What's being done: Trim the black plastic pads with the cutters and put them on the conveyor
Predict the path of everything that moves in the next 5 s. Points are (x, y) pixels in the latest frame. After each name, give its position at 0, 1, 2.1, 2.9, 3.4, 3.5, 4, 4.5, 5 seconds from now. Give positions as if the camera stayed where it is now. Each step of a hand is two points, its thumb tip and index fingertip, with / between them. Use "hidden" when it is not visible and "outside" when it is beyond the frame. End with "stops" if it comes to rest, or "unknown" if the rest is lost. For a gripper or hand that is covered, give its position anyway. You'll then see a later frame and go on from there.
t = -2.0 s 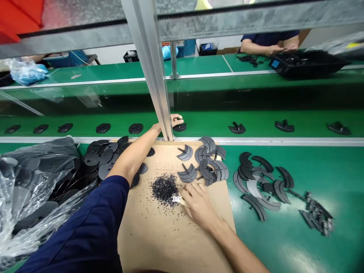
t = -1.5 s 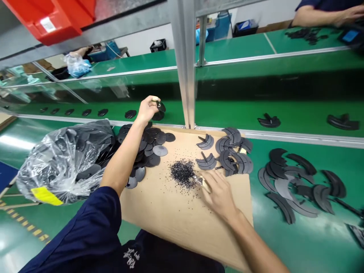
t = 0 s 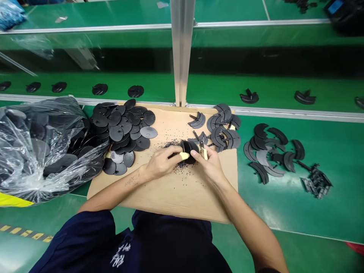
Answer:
yellow-handled cutters: (203, 152) (202, 155) (196, 164) (197, 165) (197, 167) (196, 167) (196, 175) (198, 165) (193, 160)
black crescent pad with stem: (193, 149) (189, 150) (178, 158) (177, 159) (177, 167) (177, 168) (180, 172) (177, 159) (173, 159)
black oval plastic pad: (185, 149) (179, 151) (171, 158) (170, 159) (171, 172) (171, 174) (174, 177) (171, 159) (168, 160)
left hand: (178, 154)/(186, 155) (179, 147)/(179, 141) (182, 161)/(184, 150) (177, 169)/(184, 153) (179, 169)/(182, 166) (179, 171)/(182, 169) (183, 176)/(183, 173) (181, 164)/(183, 157) (180, 164)/(183, 156)
right hand: (189, 149)/(192, 149) (187, 150)/(193, 155) (184, 160)/(183, 159) (183, 162)/(183, 161) (181, 169)/(182, 162) (181, 170)/(182, 165) (186, 169)/(181, 169) (187, 162)/(184, 158) (193, 155)/(189, 154)

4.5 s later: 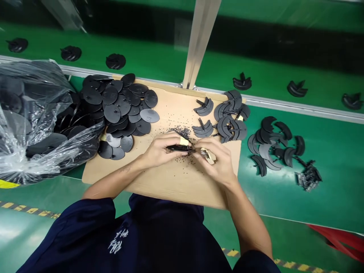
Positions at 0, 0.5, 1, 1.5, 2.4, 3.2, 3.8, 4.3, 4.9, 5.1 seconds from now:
yellow-handled cutters: (207, 155) (199, 150) (197, 149) (206, 148) (197, 145) (190, 147) (184, 156) (184, 157) (225, 148) (220, 140)
black crescent pad with stem: (185, 149) (182, 149) (181, 150) (180, 142) (184, 144) (158, 71) (166, 62) (146, 59) stops
black oval plastic pad: (179, 148) (176, 149) (176, 150) (175, 143) (179, 144) (156, 71) (166, 61) (146, 60) stops
black crescent pad with stem: (242, 83) (242, 83) (242, 83) (242, 83) (242, 83) (242, 83) (242, 83) (248, 80) (283, 113) (219, 153)
left hand: (188, 153)/(191, 146) (187, 153)/(191, 146) (187, 154)/(190, 146) (184, 146)/(186, 139) (181, 145)/(189, 140) (149, 61)/(154, 67) (169, 69)/(166, 71) (239, 77)/(237, 78) (219, 106)/(220, 94) (200, 148)/(199, 145)
right hand: (194, 152)/(192, 147) (199, 145)/(196, 143) (206, 141)/(202, 147) (202, 144)/(199, 139) (203, 141)/(195, 138) (193, 147)/(191, 141) (192, 154)/(186, 149) (187, 159)/(185, 150) (214, 143)/(209, 135) (207, 145)/(200, 137)

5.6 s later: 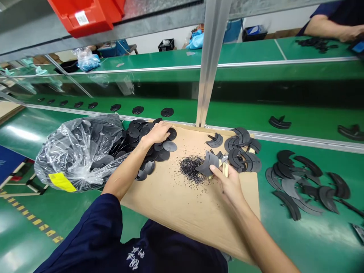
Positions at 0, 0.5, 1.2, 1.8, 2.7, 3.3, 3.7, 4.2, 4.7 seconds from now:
yellow-handled cutters: (224, 168) (227, 170) (220, 174) (217, 172) (209, 180) (212, 181) (213, 178) (212, 179) (207, 175)
black crescent pad with stem: (208, 164) (210, 165) (209, 168) (204, 173) (196, 175) (195, 175) (195, 182) (196, 176) (192, 172)
black oval plastic pad: (171, 134) (184, 142) (197, 165) (198, 173) (188, 174) (189, 173) (188, 184) (191, 177) (187, 171)
left hand: (167, 133)/(173, 129) (187, 141)/(187, 134) (199, 161)/(202, 151) (197, 171)/(204, 164) (196, 176)/(200, 168) (197, 180)/(201, 168) (195, 180)/(196, 179) (195, 174)/(200, 174) (195, 173)/(197, 168)
right hand: (208, 163)/(215, 167) (212, 163)/(215, 165) (207, 167)/(207, 162) (203, 169)/(206, 165) (198, 175)/(197, 173) (198, 176)/(199, 175) (198, 180)/(199, 174) (198, 175)/(201, 175) (208, 174)/(203, 168)

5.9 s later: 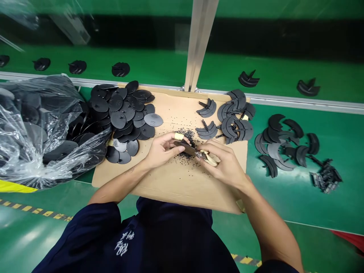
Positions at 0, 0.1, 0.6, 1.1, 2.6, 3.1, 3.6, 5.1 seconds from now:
yellow-handled cutters: (207, 157) (206, 158) (199, 153) (197, 151) (215, 159) (204, 164) (204, 152) (203, 150)
black crescent pad with stem: (188, 149) (188, 149) (182, 150) (182, 151) (192, 153) (191, 149) (191, 151) (157, 69)
black oval plastic pad: (184, 147) (183, 147) (177, 150) (178, 152) (187, 150) (187, 150) (186, 151) (154, 69)
left hand: (186, 147)/(187, 141) (186, 148)/(187, 140) (188, 155)/(191, 142) (186, 153)/(192, 145) (186, 153)/(187, 144) (182, 148)/(191, 145) (184, 150)/(192, 145) (150, 75)/(157, 70)
right hand: (196, 155)/(194, 152) (197, 156)/(195, 152) (204, 148)/(199, 145) (208, 145)/(203, 147) (202, 157)/(197, 153) (204, 157)/(197, 154) (208, 148)/(199, 142) (204, 149)/(203, 148)

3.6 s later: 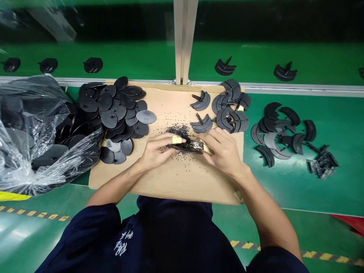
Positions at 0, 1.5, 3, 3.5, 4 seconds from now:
yellow-handled cutters: (200, 146) (199, 144) (192, 153) (190, 156) (234, 137)
black crescent pad with stem: (183, 146) (143, 61) hidden (132, 61) (132, 61)
black oval plastic pad: (178, 146) (140, 61) hidden (132, 61) (132, 61)
black crescent pad with stem: (225, 68) (225, 68) (225, 68) (224, 66) (214, 122)
left hand: (178, 145)/(186, 140) (138, 69)/(145, 62) (163, 53)/(158, 64) (226, 61)/(229, 53) (208, 116)/(209, 114)
right hand: (203, 142)/(194, 137) (200, 143)/(198, 142) (194, 157)/(192, 147) (194, 157)/(189, 149) (223, 132)/(218, 121)

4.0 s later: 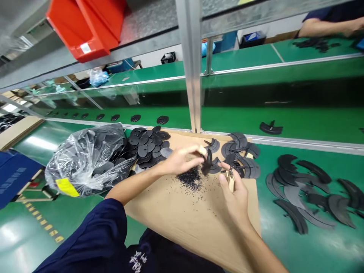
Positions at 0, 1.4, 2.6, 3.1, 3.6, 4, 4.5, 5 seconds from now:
yellow-handled cutters: (230, 179) (214, 178) (207, 186) (205, 188) (204, 190) (207, 185) (197, 183) (198, 184)
black crescent pad with stem: (207, 162) (197, 174) (190, 176) (189, 179) (190, 181) (185, 177) (179, 177) (179, 178)
black oval plastic pad: hidden (187, 163) (185, 177) (184, 180) (185, 182) (182, 178) (177, 179) (177, 180)
left hand: (205, 157)/(207, 156) (186, 165)/(189, 153) (191, 180)/(196, 166) (190, 182)/(194, 171) (189, 184)/(195, 175) (188, 182)/(191, 175) (186, 183)/(189, 176) (185, 184)/(189, 177)
right hand: (220, 172)/(218, 163) (200, 171)/(204, 171) (195, 181)/(195, 179) (194, 184)/(192, 181) (193, 186)/(192, 183) (195, 184)/(195, 175) (197, 182)/(197, 178) (199, 182)/(200, 183)

